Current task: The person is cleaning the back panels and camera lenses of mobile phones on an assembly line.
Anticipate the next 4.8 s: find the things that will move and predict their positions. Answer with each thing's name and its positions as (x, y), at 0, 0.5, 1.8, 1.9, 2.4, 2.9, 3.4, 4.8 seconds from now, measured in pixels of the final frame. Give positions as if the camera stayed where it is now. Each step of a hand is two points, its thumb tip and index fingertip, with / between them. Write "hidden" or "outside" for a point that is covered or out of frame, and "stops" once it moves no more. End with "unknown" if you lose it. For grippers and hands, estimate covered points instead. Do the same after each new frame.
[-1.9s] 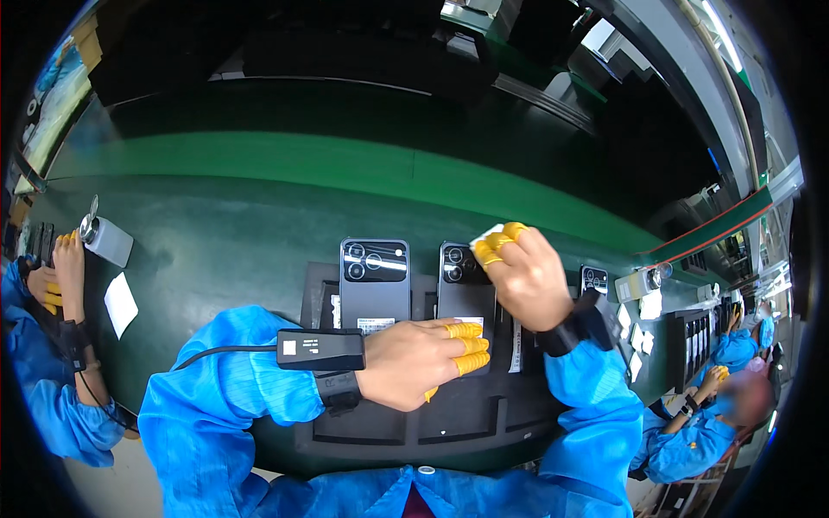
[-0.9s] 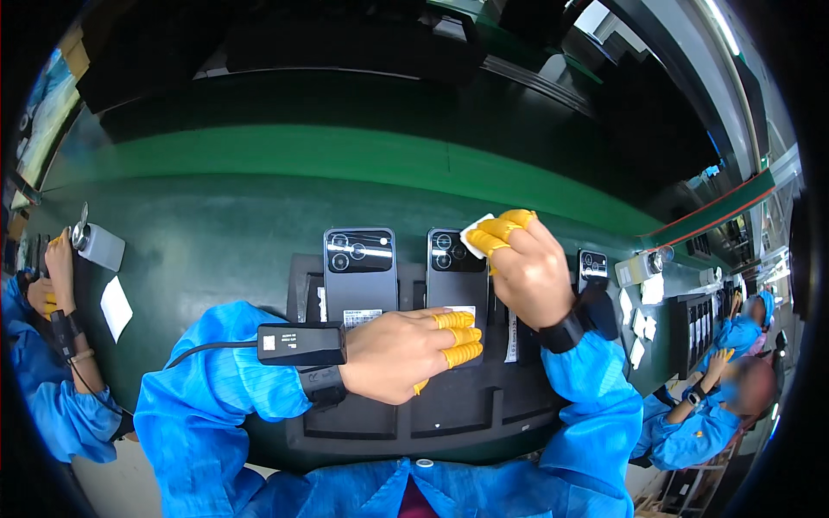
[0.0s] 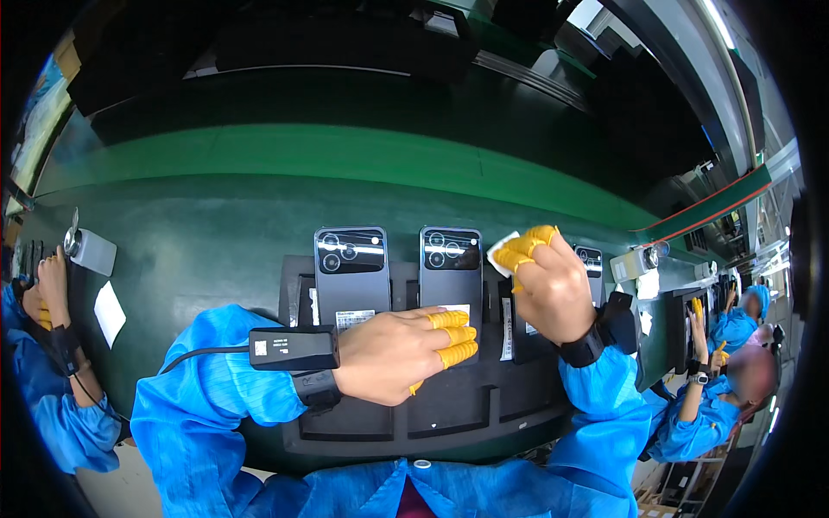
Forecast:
folded white cleaning wipe: (503, 254) (492, 277) (463, 289) (475, 290) (487, 283) (495, 271) (336, 240) (361, 258)
left hand: (420, 373)/(470, 343) (416, 370)/(477, 343) (423, 370)/(471, 344) (423, 369)/(471, 344) (421, 367)/(474, 343) (404, 377)/(450, 351) (367, 377)/(402, 350) (364, 383)/(414, 356)
right hand: (516, 279)/(512, 272) (503, 298)/(500, 295) (496, 302)/(481, 293) (507, 309)/(485, 295) (506, 303)/(496, 291) (515, 292)/(507, 280) (368, 271)/(343, 254) (393, 273)/(371, 264)

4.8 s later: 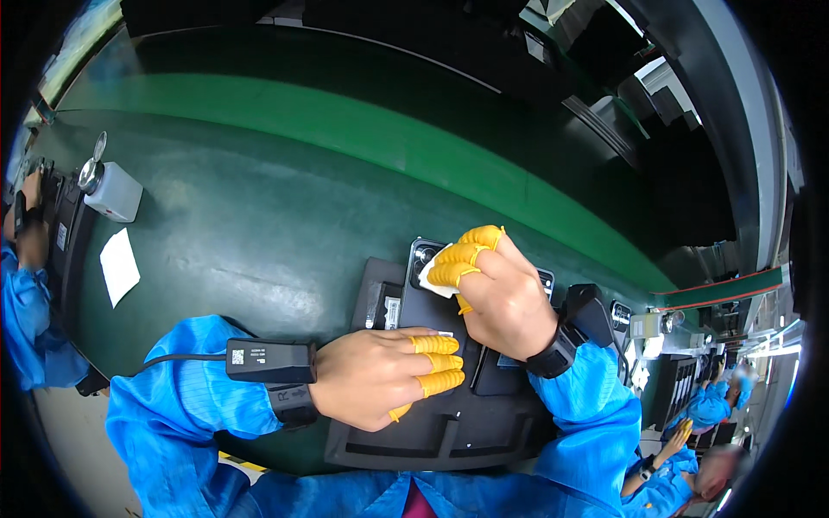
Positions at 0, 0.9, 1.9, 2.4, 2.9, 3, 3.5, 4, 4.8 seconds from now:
folded white cleaning wipe: (437, 272) (436, 268) (427, 275) (463, 279) (434, 279) (444, 300) (419, 277) (461, 298) (439, 235)
right hand: (464, 293)/(449, 282) (466, 288)/(453, 279) (460, 298)/(448, 292) (490, 292)/(474, 280) (468, 293)/(453, 289) (478, 309)/(461, 305) (450, 294)/(435, 288) (495, 307)/(464, 300) (462, 262)/(451, 245)

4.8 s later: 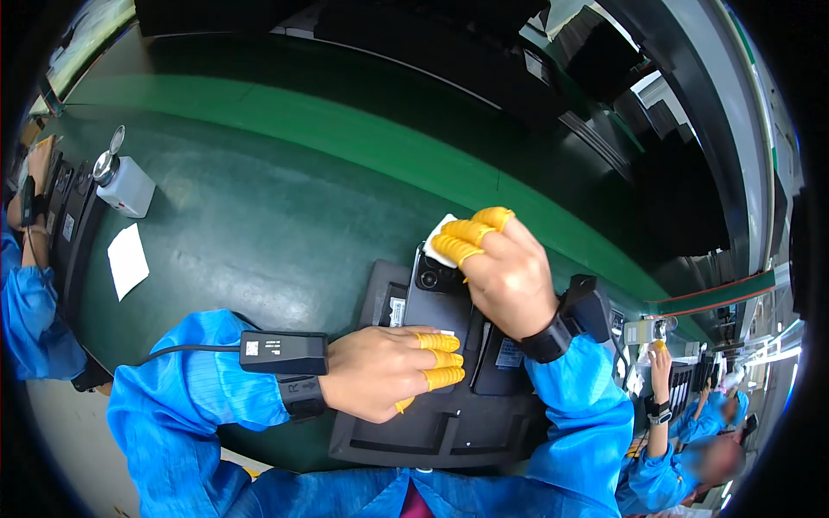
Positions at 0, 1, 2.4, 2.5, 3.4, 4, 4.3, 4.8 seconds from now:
folded white cleaning wipe: (440, 241) (468, 310) (494, 297) (498, 300) (443, 283) (462, 311) (454, 294) (480, 276)
left hand: (416, 390)/(458, 372) (407, 392)/(454, 371) (405, 388)/(453, 370) (404, 388)/(453, 371) (406, 405)/(449, 380) stops
right hand: (462, 267)/(452, 251) (489, 334)/(483, 324) (502, 331)/(496, 314) (513, 334)/(507, 317) (459, 333)/(442, 292) (475, 344)/(462, 308) (470, 332)/(457, 297) (493, 308)/(488, 280)

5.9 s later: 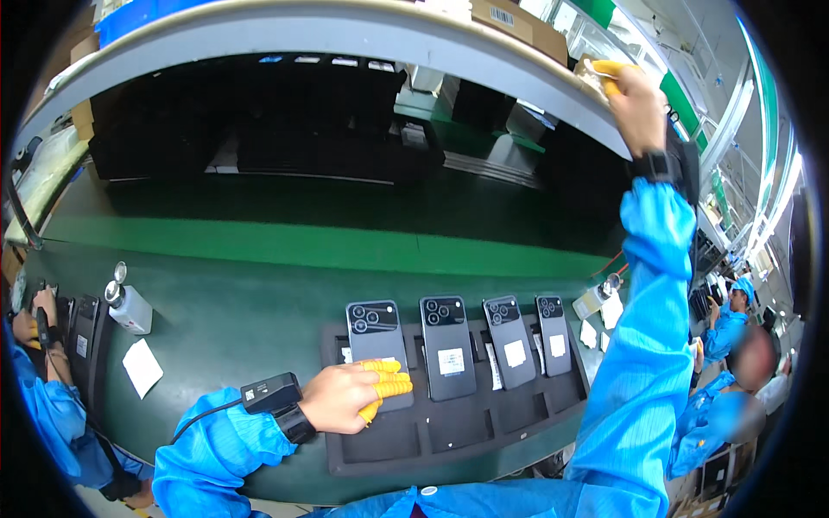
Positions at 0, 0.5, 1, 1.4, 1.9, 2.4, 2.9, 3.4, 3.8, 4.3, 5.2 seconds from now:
grey-blue smartphone: (378, 350) (378, 350) (378, 350) (378, 350) (378, 350) (346, 341) (386, 377) (370, 382) (363, 365) (276, 346) (260, 337)
grey-blue smartphone: (554, 335) (554, 335) (554, 335) (554, 335) (554, 335) (534, 324) (556, 343) (554, 343) (553, 346) (558, 322) (559, 337)
left hand: (371, 402)/(409, 384) (370, 405)/(405, 389) (363, 400)/(397, 386) (307, 383)/(332, 359) (308, 278)/(288, 247) (338, 301)/(300, 255) (355, 395)/(296, 307) (372, 407)/(325, 327) (363, 393)/(352, 330) (204, 324)/(232, 296) (192, 323)/(237, 308)
right hand: (602, 81)/(594, 67) (614, 98)/(603, 69) (580, 375)/(581, 375) (551, 381)/(554, 381) (493, 305)/(519, 283) (519, 312)/(548, 262) (545, 375)/(558, 294) (550, 364)/(561, 291) (531, 358)/(542, 306) (584, 300)/(566, 290) (540, 319)/(578, 285)

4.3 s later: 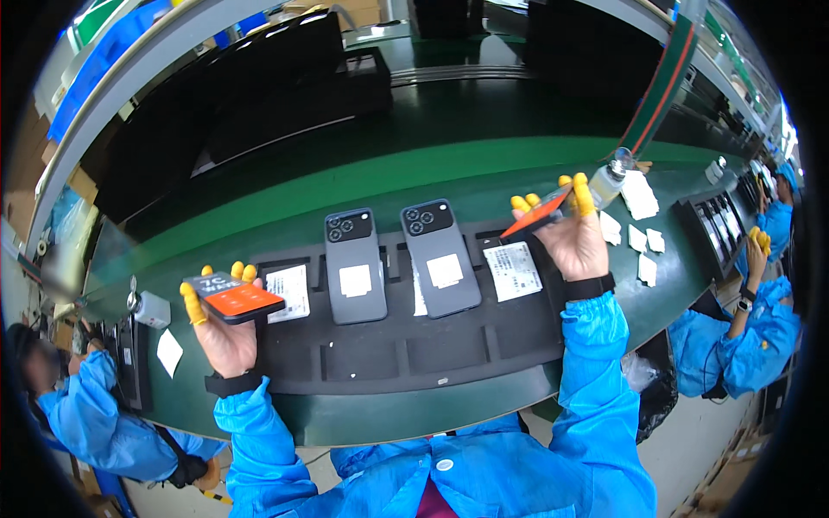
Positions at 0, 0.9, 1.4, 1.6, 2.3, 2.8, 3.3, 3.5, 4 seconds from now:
grey-blue smartphone: (234, 297) (228, 294) (233, 291) (236, 293) (295, 330) (289, 330) (272, 299) stops
grey-blue smartphone: (354, 265) (354, 265) (354, 265) (354, 265) (354, 265) (354, 265) (354, 279) (359, 278) (335, 300)
grey-blue smartphone: (440, 259) (440, 259) (440, 259) (440, 259) (440, 259) (440, 259) (415, 266) (408, 257) (415, 278)
grey-blue smartphone: (538, 214) (511, 235) (516, 294) (502, 299) (503, 299) (477, 358) stops
left hand: (182, 295)/(206, 266) (177, 297)/(214, 274) (181, 295)/(216, 276) (185, 294)/(204, 273) (309, 306)/(271, 275) (285, 282)/(258, 276) (379, 222)/(320, 199) (387, 232)/(335, 202) (374, 339)/(326, 231)
right hand: (579, 183)/(559, 175) (524, 215)/(561, 163) (513, 240)/(528, 227) (498, 246)/(508, 231) (493, 254)/(501, 238) (405, 231)/(424, 179) (410, 244)/(417, 165) (426, 264)/(427, 164) (422, 328)/(410, 215)

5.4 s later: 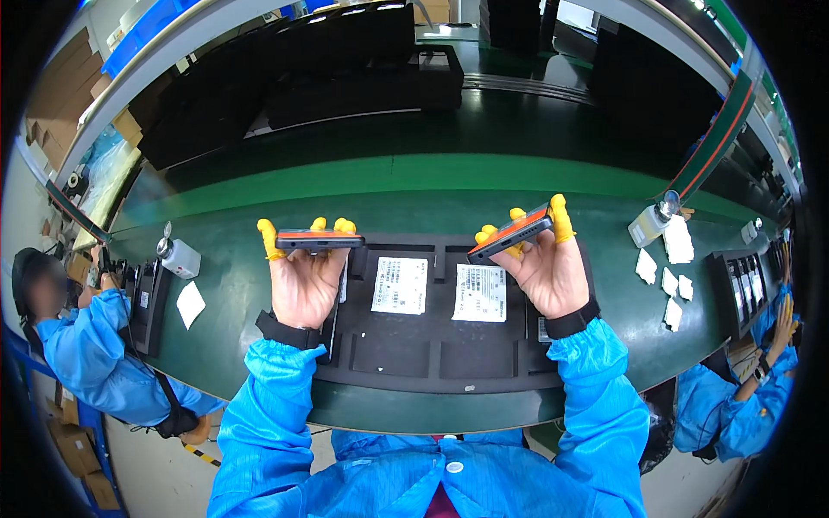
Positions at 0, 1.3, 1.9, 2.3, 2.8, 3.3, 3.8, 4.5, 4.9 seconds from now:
grey-blue smartphone: (320, 241) (364, 284) (389, 318) stops
grey-blue smartphone: (513, 233) (484, 306) (483, 317) stops
black foam tray: (435, 313) (435, 313) (435, 313) (435, 313) (435, 309) (482, 166) (557, 139) (578, 156) (582, 151)
left hand: (261, 228)/(318, 223) (382, 259)/(338, 200) (422, 283)/(377, 251) (391, 256)/(374, 233) (264, 322)/(258, 308) (359, 164)/(350, 150) (495, 149)/(489, 130) (443, 153)/(446, 136) (376, 106)/(380, 74)
right hand: (560, 200)/(522, 210) (463, 300)/(503, 233) (460, 286)/(495, 254) (521, 242)/(539, 229) (579, 335)/(593, 327) (565, 186)/(575, 170) (543, 212)/(547, 183) (519, 192)/(532, 178) (536, 188)/(542, 168)

